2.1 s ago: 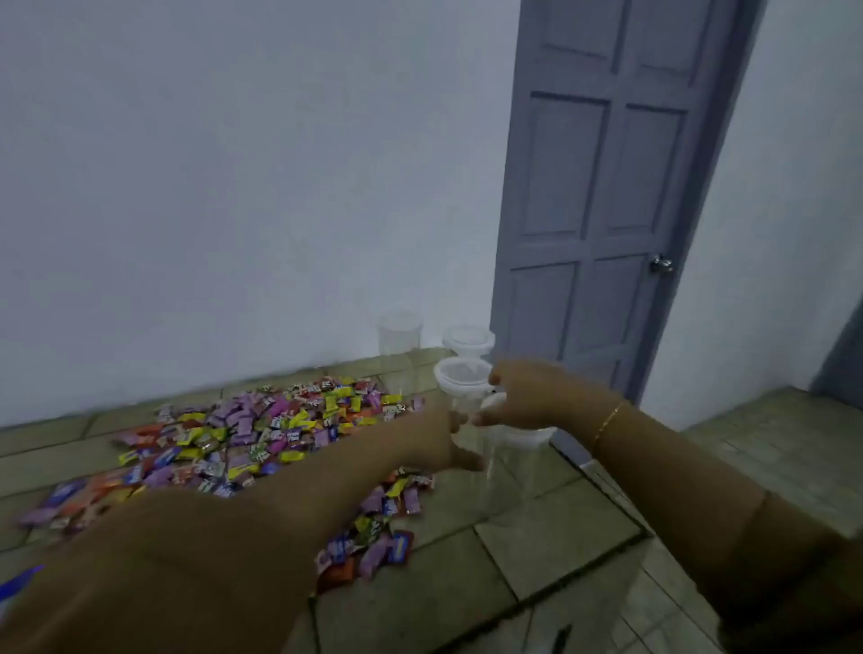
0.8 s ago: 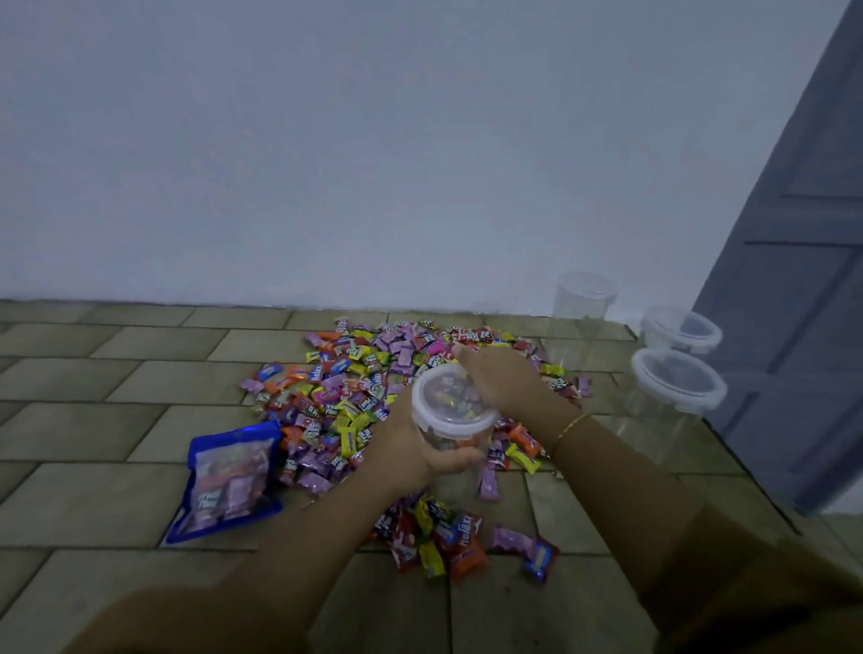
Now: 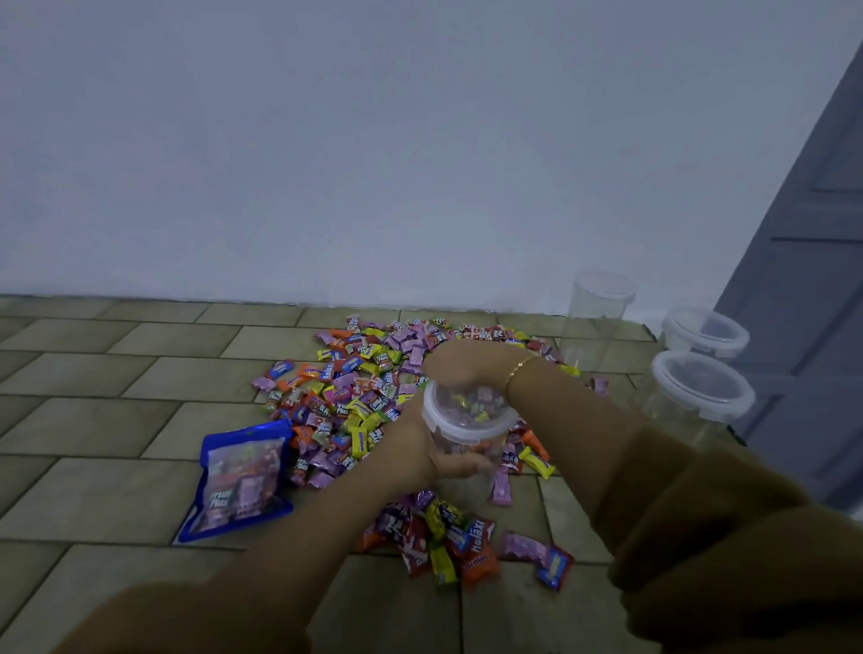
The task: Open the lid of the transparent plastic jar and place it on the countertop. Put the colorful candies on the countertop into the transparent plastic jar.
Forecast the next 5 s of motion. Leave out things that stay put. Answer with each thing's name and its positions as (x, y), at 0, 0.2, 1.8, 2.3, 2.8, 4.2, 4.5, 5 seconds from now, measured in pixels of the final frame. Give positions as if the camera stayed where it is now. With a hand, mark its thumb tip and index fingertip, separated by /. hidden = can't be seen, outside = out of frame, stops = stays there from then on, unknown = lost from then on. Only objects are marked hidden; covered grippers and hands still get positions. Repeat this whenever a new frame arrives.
transparent plastic jar: (467, 461) (468, 461) hidden hidden (465, 427) (471, 437) stops
round white-rimmed plastic lid: (471, 406) (471, 406) hidden hidden (465, 351) (571, 513) (562, 521) (562, 521)

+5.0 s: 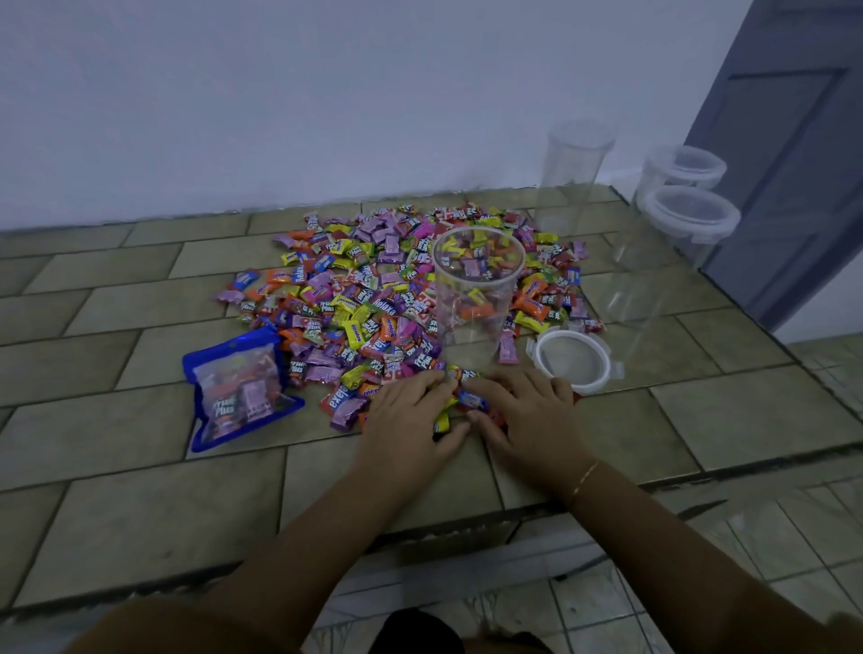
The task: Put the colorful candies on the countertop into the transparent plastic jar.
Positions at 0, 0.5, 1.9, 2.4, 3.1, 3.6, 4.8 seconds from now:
handful of colorful candies: (440, 415) (436, 415) (402, 187) (424, 196) (434, 219) hidden hidden
handful of colorful candies: (485, 410) (500, 414) (564, 218) (524, 200) (515, 202) (511, 210) hidden
left hand: (465, 420)/(451, 385) (440, 415)/(453, 407) (414, 166)/(418, 148) (432, 180)/(444, 166) (454, 208)/(471, 193) (453, 204)/(462, 190) (448, 420)/(405, 354)
right hand: (473, 408)/(471, 385) (487, 406)/(490, 404) (561, 182)/(564, 192) (535, 158)/(524, 168) (528, 166)/(518, 173) (513, 188)/(499, 182) (456, 406)/(447, 390)

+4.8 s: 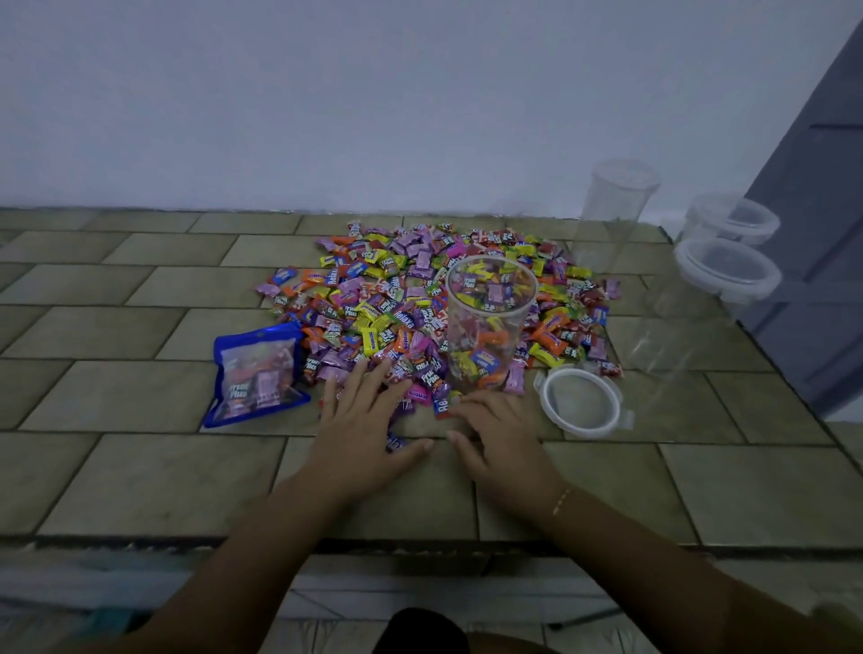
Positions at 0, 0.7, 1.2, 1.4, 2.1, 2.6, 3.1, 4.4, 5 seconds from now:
handful of colorful candies: (405, 409) (406, 428) (417, 418) (411, 397) (401, 240) (438, 233) (463, 209) hidden hidden
handful of colorful candies: hidden (461, 428) (467, 425) (491, 411) (591, 241) (543, 222) (543, 225) (532, 248) hidden
left hand: (436, 439)/(412, 368) (423, 431)/(409, 417) (440, 421)/(428, 397) (430, 389)/(418, 385) (379, 185)/(394, 226) (416, 190)/(433, 218) (452, 174)/(471, 196) (509, 352)/(471, 280) (503, 362)/(476, 283)
right hand: (450, 427)/(447, 410) (436, 438)/(455, 427) (451, 421)/(445, 397) (473, 398)/(467, 390) (631, 194)/(596, 227) (581, 179)/(548, 210) (579, 181)/(548, 210) (545, 188)/(526, 219) (557, 197)/(537, 211)

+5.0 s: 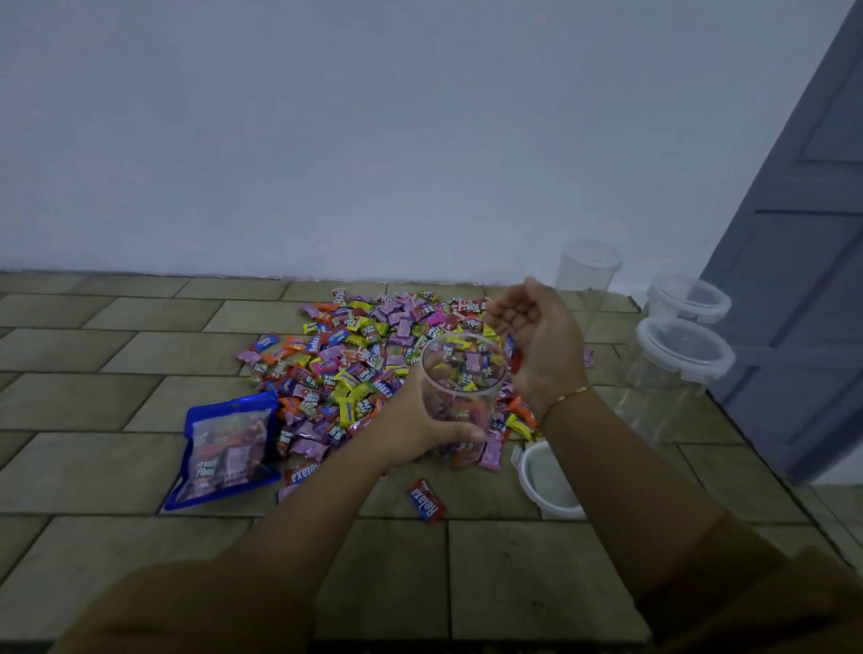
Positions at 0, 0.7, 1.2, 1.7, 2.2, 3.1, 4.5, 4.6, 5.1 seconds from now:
handful of colorful candies: hidden hidden (407, 456) (393, 448) (340, 368) (431, 307) hidden hidden hidden
handful of colorful candies: hidden hidden hidden (501, 427) (539, 365) (504, 316) hidden hidden hidden
left hand: (477, 438)/(451, 357) (442, 499)/(410, 402) (426, 462)/(418, 415) (411, 441)/(401, 441) (348, 347)/(344, 348) (424, 294)/(425, 296) (379, 443)/(389, 405) (372, 477)/(375, 431) (402, 444)/(399, 409)
right hand: (523, 283)/(504, 296) (509, 417)/(505, 400) (465, 450)/(472, 399) (505, 424)/(490, 410) (538, 349)/(535, 343) (505, 307)/(502, 301) (517, 456)/(520, 437) (518, 458)/(522, 437) (490, 424)/(479, 395)

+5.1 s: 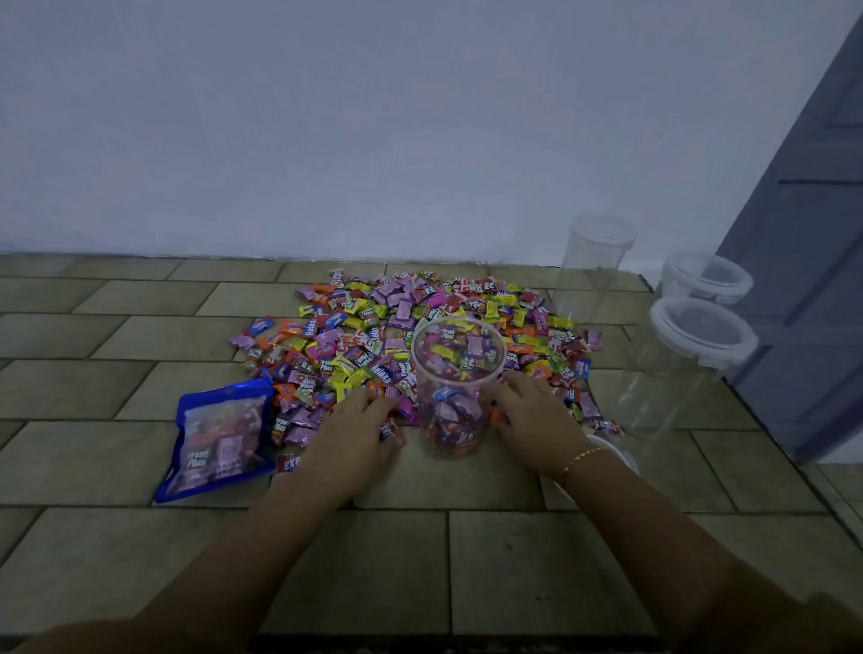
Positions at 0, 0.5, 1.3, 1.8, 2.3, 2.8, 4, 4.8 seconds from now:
handful of colorful candies: (388, 422) (406, 416) (393, 380) (400, 284) (431, 301) (413, 294) (398, 296) hidden
handful of colorful candies: (498, 414) (514, 401) (542, 379) (560, 369) (533, 298) (500, 293) (462, 293) (485, 286)
left hand: (401, 431)/(398, 395) (417, 417)/(410, 408) (400, 375)/(391, 376) (379, 246)/(417, 266) (410, 249)/(423, 269) (397, 258)/(409, 275) (373, 262)/(405, 298) (404, 301)/(426, 292)
right hand: (492, 410)/(481, 380) (487, 403)/(488, 385) (532, 370)/(531, 355) (543, 347)/(554, 336) (531, 291)/(549, 278) (505, 278)/(515, 268) (473, 266)/(468, 264) (464, 258)/(454, 266)

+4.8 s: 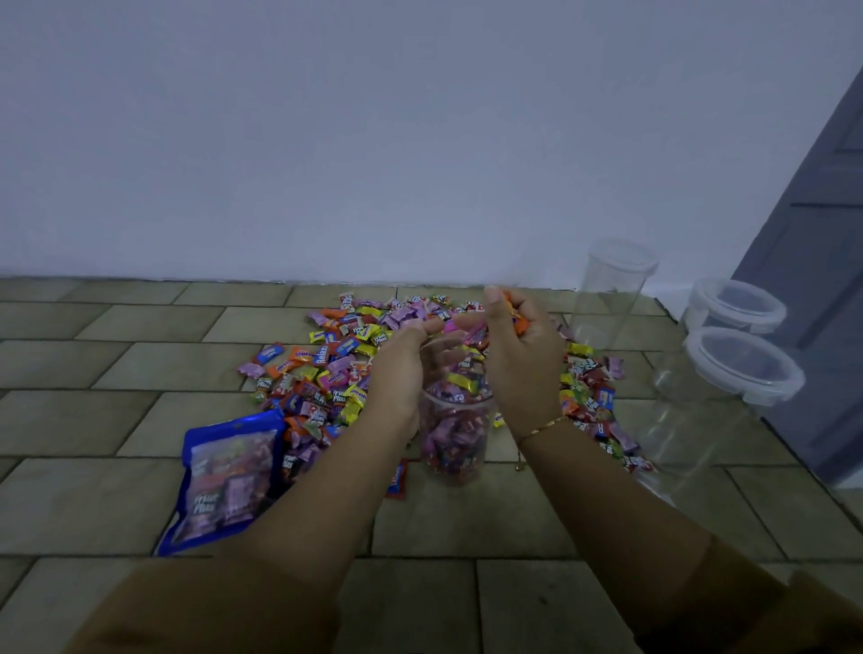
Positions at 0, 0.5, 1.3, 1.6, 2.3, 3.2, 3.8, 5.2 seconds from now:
handful of colorful candies: (515, 318) (533, 329) hidden hidden hidden hidden hidden hidden
handful of colorful candies: hidden hidden hidden hidden (405, 443) (394, 415) (392, 318) hidden
handful of colorful candies: hidden hidden hidden hidden hidden (528, 380) (545, 327) hidden
left hand: (425, 331)/(447, 321) (431, 331)/(444, 323) (425, 334)/(442, 324) (404, 338)/(426, 329) (423, 437)/(414, 392) (400, 411)/(406, 389) (396, 278)/(374, 293) (434, 304)/(454, 300)
right hand: (494, 289)/(482, 297) (505, 299)/(487, 303) (482, 317)/(479, 301) (532, 311)/(509, 311) (474, 422)/(477, 405) (517, 379)/(518, 369) (543, 318)/(548, 296) (507, 329)/(486, 295)

